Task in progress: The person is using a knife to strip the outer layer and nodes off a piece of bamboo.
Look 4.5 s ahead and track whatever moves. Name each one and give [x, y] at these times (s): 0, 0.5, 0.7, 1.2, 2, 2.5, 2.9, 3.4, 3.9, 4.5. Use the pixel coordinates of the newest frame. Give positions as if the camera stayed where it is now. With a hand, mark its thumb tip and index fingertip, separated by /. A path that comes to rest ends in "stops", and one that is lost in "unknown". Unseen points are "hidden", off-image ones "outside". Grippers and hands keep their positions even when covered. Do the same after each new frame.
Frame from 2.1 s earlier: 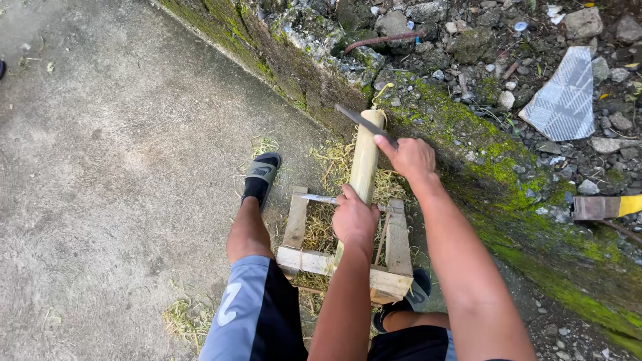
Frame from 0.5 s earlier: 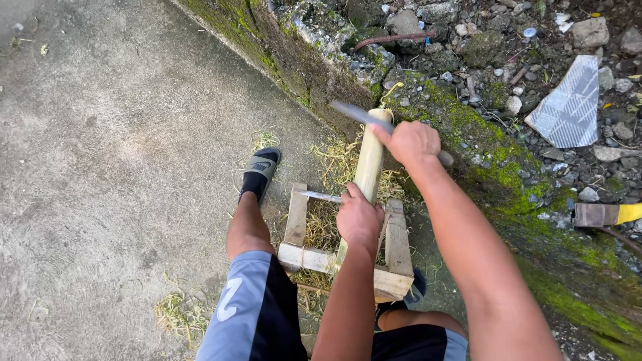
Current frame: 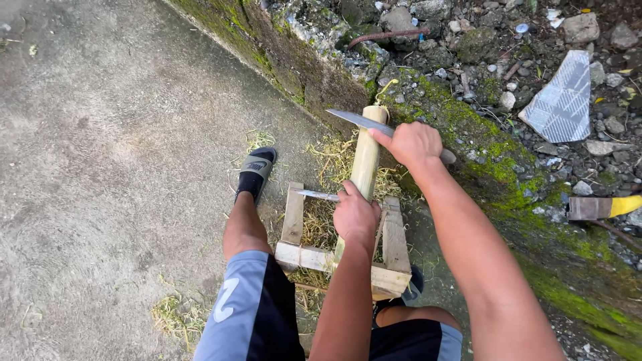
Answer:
knife with dark handle: [385, 130] [386, 130] [386, 129] [386, 128] [389, 132] [388, 123] [424, 211] [459, 216] [460, 215] [450, 229]
bamboo pole: [355, 206] [355, 204] [356, 203] [356, 204] [357, 206] [358, 206] [356, 216] [352, 219] [351, 218] [349, 239]
left hand: [373, 204]/[345, 186] [375, 201]/[342, 182] [374, 200]/[344, 181] [374, 201]/[347, 185] [376, 200]/[345, 182] [377, 198]/[349, 184] [376, 198]/[350, 181] [373, 180]/[354, 139] [380, 268]/[372, 251] [371, 251]/[337, 216]
right hand: [370, 135]/[403, 145] [374, 134]/[406, 146] [376, 132]/[404, 146] [379, 131]/[403, 150] [380, 136]/[403, 153] [386, 130]/[404, 155] [417, 220]/[407, 246] [452, 222]/[449, 233] [447, 226]/[447, 235] [442, 242]/[445, 257]

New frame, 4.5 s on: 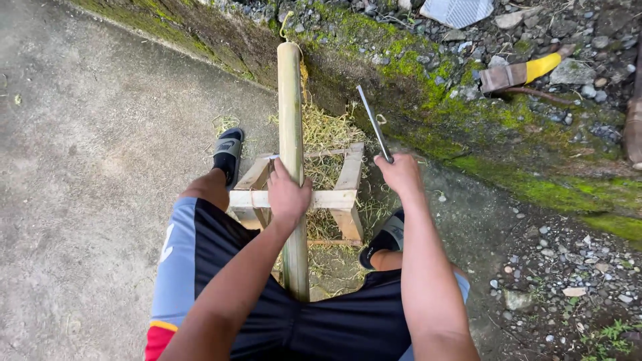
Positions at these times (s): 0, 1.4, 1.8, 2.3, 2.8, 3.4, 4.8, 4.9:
knife with dark handle: [382, 143] [368, 160] [367, 146] [371, 144] [381, 137] [373, 140] [370, 146] [353, 157]
bamboo pole: [293, 175] [291, 145] [290, 155] [295, 159] [296, 158] [290, 166] stops
left hand: [314, 180]/[274, 157] [306, 162]/[304, 145] [307, 157]/[301, 141] [312, 147]/[285, 138] [313, 144]/[285, 131] [330, 168]/[329, 162] [315, 203]/[305, 213] [288, 179]/[285, 185]
right hand: [377, 157]/[385, 170] [361, 172]/[369, 187] [359, 157]/[367, 173] [364, 157]/[374, 175] [371, 153]/[377, 167] [368, 156]/[377, 167] [368, 161]/[377, 176] [354, 173]/[367, 183]

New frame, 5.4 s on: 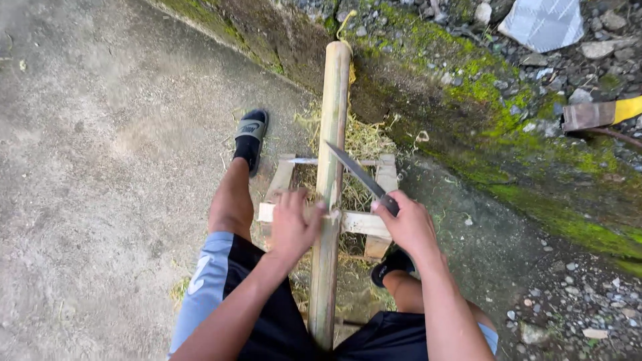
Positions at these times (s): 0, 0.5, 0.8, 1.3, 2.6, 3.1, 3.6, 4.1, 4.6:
knife with dark handle: [370, 183] [355, 194] [351, 205] [359, 213] [350, 213] [354, 213] [357, 201] [358, 189] [358, 192]
left hand: [317, 200]/[311, 201] [308, 171]/[302, 162] [312, 158]/[308, 157] [329, 173]/[324, 165] [324, 176]/[325, 168] [326, 175]/[327, 170] [331, 162]/[332, 163] [330, 151]/[332, 149] [332, 155]/[332, 155]
right hand: [373, 209]/[385, 206] [368, 218]/[374, 204] [364, 221]/[375, 219] [388, 238]/[387, 222] [358, 229]/[397, 228] [359, 227]/[398, 224] [363, 212]/[400, 215] [361, 203]/[401, 206] [362, 206]/[400, 206]

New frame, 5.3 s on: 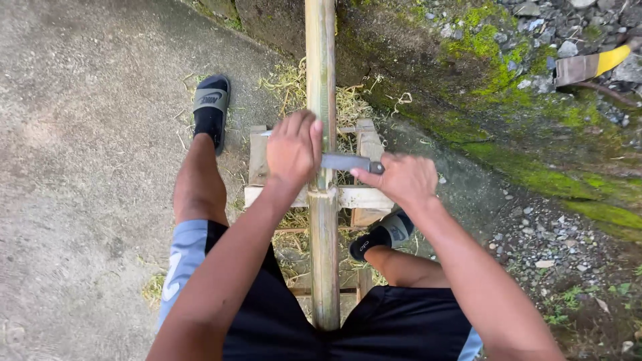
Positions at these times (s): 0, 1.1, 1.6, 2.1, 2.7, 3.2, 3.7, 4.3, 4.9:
knife with dark handle: [347, 162] [336, 37] [343, 72] [350, 107] [338, 158] [334, 156] [336, 151] [338, 144] [340, 130]
right hand: [352, 174]/[388, 173] [341, 51]/[383, 60] unknown

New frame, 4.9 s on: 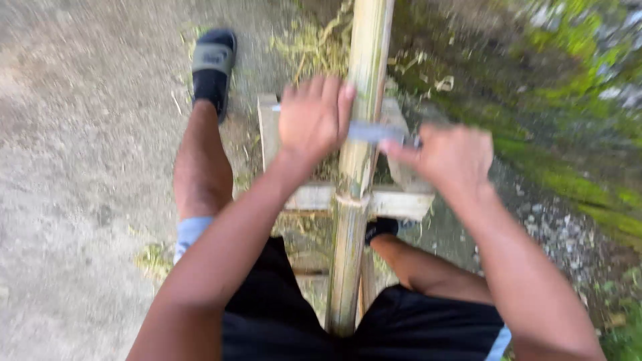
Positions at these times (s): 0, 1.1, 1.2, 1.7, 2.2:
knife with dark handle: [373, 133] [374, 142] [374, 123] [381, 61] [383, 61]
left hand: [347, 83]/[338, 80] [352, 93]/[340, 96] [353, 61]/[338, 65] [348, 20]/[335, 22] [358, 19]/[345, 17]
right hand: [380, 149]/[430, 149] [380, 158]/[426, 161] [381, 135]/[430, 143] [387, 98]/[440, 101] [393, 92]/[444, 99]

